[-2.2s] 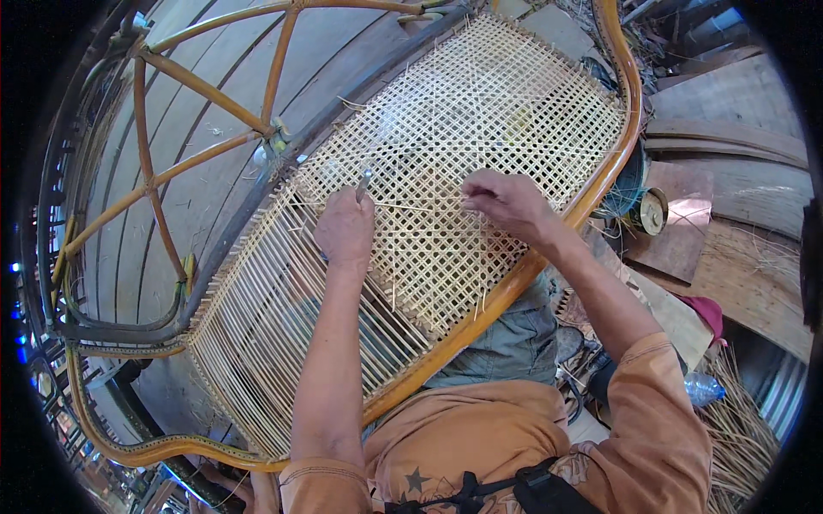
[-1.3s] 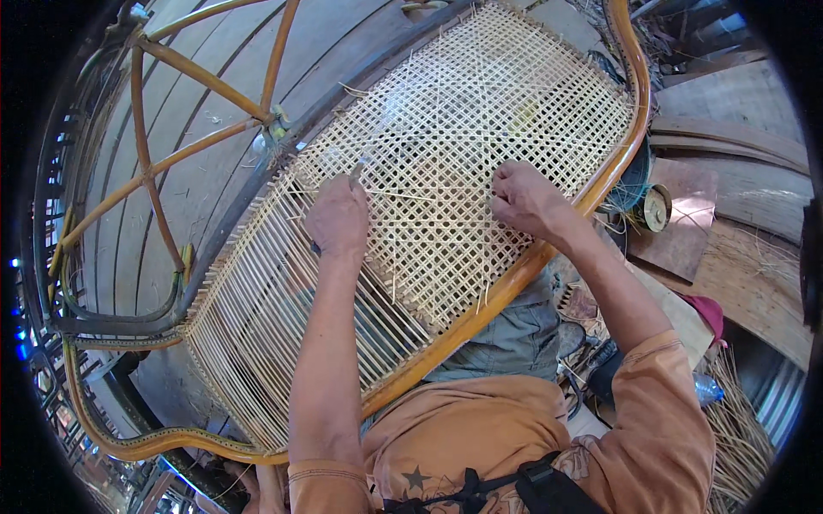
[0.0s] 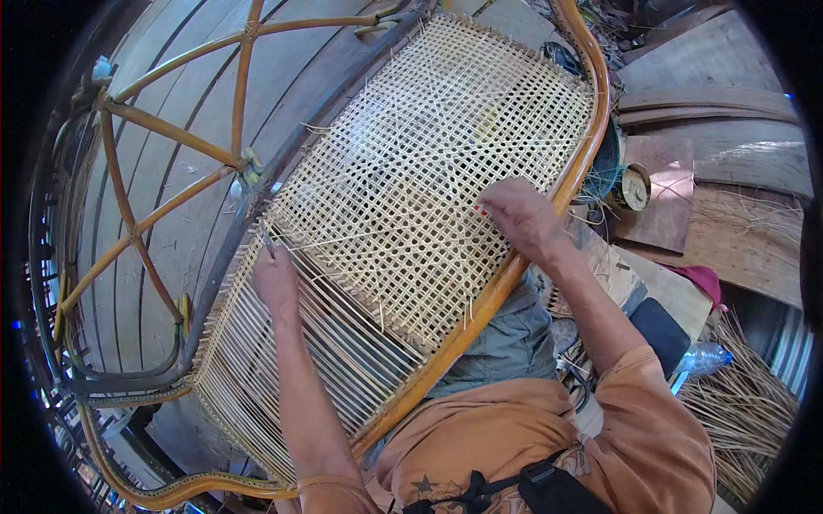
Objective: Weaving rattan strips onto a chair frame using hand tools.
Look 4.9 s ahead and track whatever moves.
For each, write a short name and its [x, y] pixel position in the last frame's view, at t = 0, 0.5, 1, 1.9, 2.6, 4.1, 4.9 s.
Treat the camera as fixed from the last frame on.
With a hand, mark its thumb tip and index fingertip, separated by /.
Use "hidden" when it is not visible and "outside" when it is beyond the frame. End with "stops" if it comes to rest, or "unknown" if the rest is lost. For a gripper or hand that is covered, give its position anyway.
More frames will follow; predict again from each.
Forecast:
small knife with black handle: [270, 248] [261, 298] [502, 230] [486, 234] [476, 237] [309, 316] [317, 226]
thin rattan strip: [350, 238] [381, 250] [381, 250] [441, 239] [441, 242] [316, 202] [408, 228]
left hand: [277, 246]/[281, 258] [251, 267]/[280, 270] [486, 297]/[469, 262] [419, 251]/[429, 233] [423, 253]/[433, 238] [300, 283]/[318, 294] [371, 222]/[365, 227]
right hand: [490, 211]/[485, 200] [454, 263]/[449, 245] [510, 247]/[509, 226] [501, 240]/[499, 224] [488, 250]/[497, 237] [362, 216]/[372, 218] [425, 232]/[436, 237]

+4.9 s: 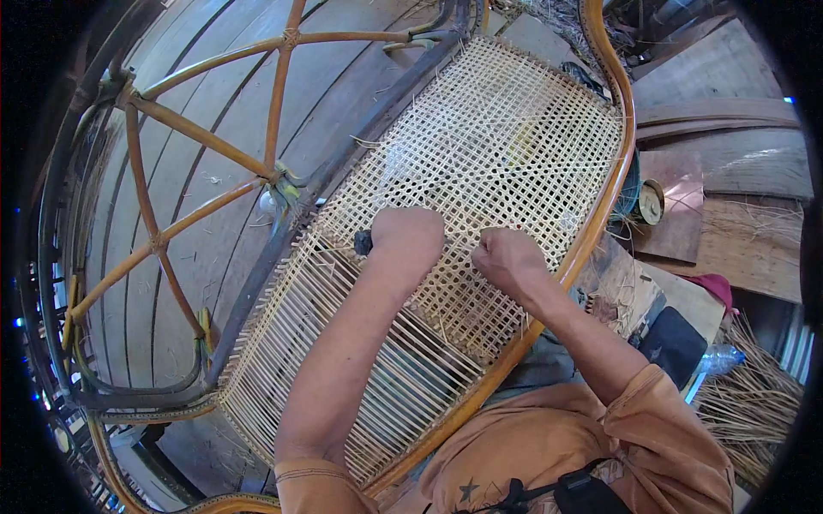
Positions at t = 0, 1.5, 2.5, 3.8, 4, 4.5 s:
small knife with black handle: [370, 240] [366, 222] [356, 225] [397, 252] [407, 254] [426, 234]
thin rattan strip: [463, 244] [466, 242] [438, 239] [448, 246] [451, 247] [447, 241]
left hand: [427, 238]/[419, 243] [421, 237]/[414, 239] [419, 239]/[406, 235] [410, 235]/[392, 224] [427, 247]/[423, 242] [424, 246]/[415, 246]
right hand: [480, 248]/[487, 253] [465, 251]/[469, 234] [459, 251]/[446, 238] [472, 258]/[477, 246] [468, 257]/[473, 249] [465, 255]/[472, 251]

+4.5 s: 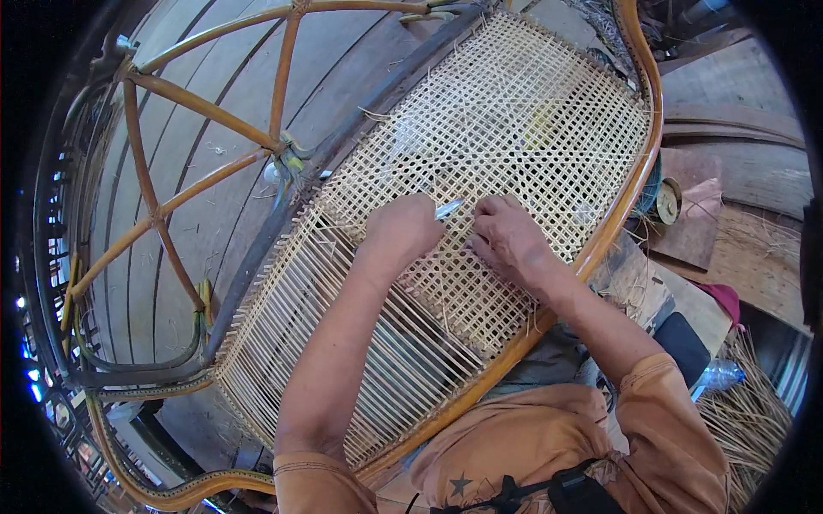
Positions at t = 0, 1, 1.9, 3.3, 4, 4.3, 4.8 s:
small knife with black handle: [435, 215] [429, 212] [394, 216] [348, 219] [295, 210] [349, 228] [360, 205]
thin rattan strip: [457, 224] [454, 231] [436, 230] [459, 234] [412, 221] [418, 232] [449, 236]
left hand: [432, 228]/[422, 227] [433, 232]/[415, 227] [406, 231]/[387, 226] [411, 224]/[405, 226] [384, 223]/[367, 221] [396, 231]/[375, 229] [412, 222]/[410, 221]
right hand: [475, 241]/[482, 237] [479, 242]/[483, 235] [479, 231]/[482, 220] [466, 235]/[476, 241] [434, 215]/[448, 216] [430, 237]/[439, 237] [450, 244]/[457, 247]

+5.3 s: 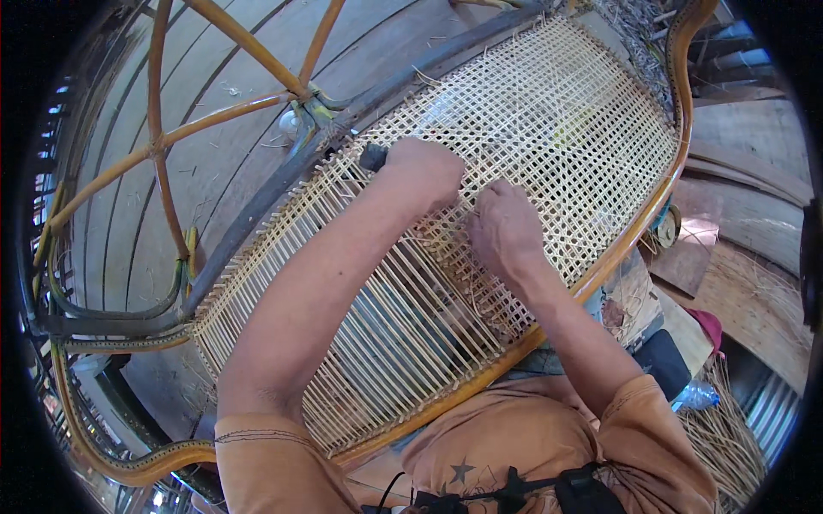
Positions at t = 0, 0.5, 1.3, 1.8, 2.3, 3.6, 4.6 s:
small knife with black handle: [379, 159] [301, 173] [231, 209] [366, 172] [378, 161] [369, 165] [348, 176]
thin rattan strip: [465, 206] [431, 199] [390, 197] [465, 203] [463, 207] [451, 200] [456, 202]
left hand: [443, 196]/[432, 186] [387, 179]/[360, 178] [366, 193]/[326, 196] [426, 191]/[419, 190] [434, 194]/[425, 189] [427, 192]/[419, 189] [408, 189]/[402, 189]
right hand: [473, 212]/[481, 209] [486, 214]/[490, 209] [427, 188]/[425, 188] [469, 209]/[476, 213] [469, 219]/[477, 220] [462, 214]/[464, 211] [460, 205]/[469, 214]

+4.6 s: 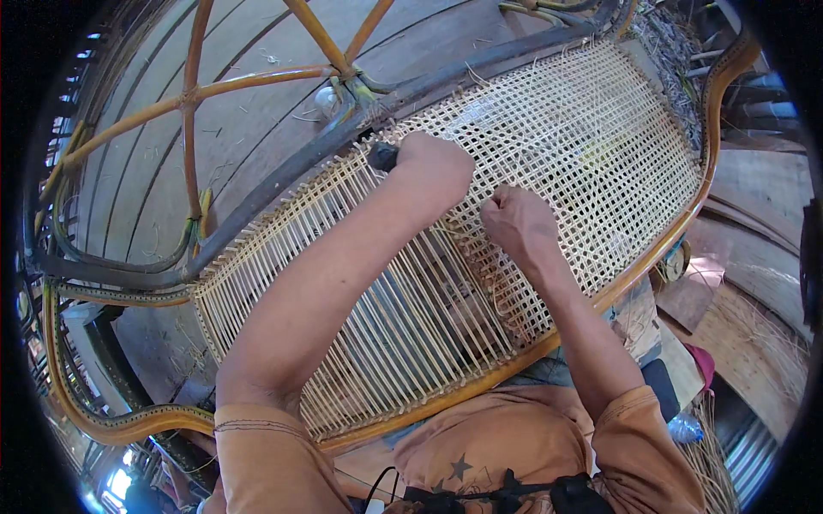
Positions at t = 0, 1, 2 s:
small knife with black handle: [388, 158] [417, 145] [313, 133]
thin rattan strip: [489, 202] [485, 207] [439, 162]
left hand: [446, 181]/[439, 181] [458, 187]/[452, 183] [418, 157]/[387, 146]
right hand: [493, 205]/[499, 216] [490, 219]/[493, 225] [459, 173]/[462, 181]

